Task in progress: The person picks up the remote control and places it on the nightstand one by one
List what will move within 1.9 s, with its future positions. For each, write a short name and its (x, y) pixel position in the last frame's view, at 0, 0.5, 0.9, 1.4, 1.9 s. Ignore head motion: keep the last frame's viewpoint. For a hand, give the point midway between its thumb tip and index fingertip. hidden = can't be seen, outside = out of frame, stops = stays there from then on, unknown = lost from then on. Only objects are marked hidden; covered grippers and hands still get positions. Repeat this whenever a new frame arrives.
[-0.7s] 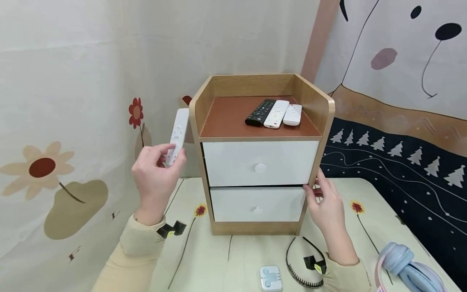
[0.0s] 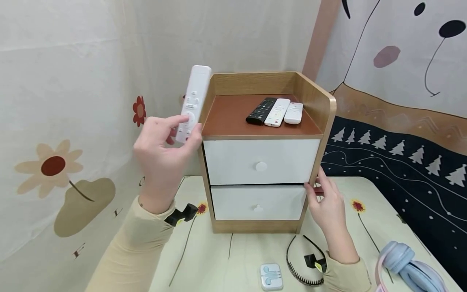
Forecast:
slim white remote control: (193, 104) (232, 117) (237, 116) (242, 116) (246, 112)
left hand: (186, 122) (222, 130) (228, 129) (235, 127) (240, 120)

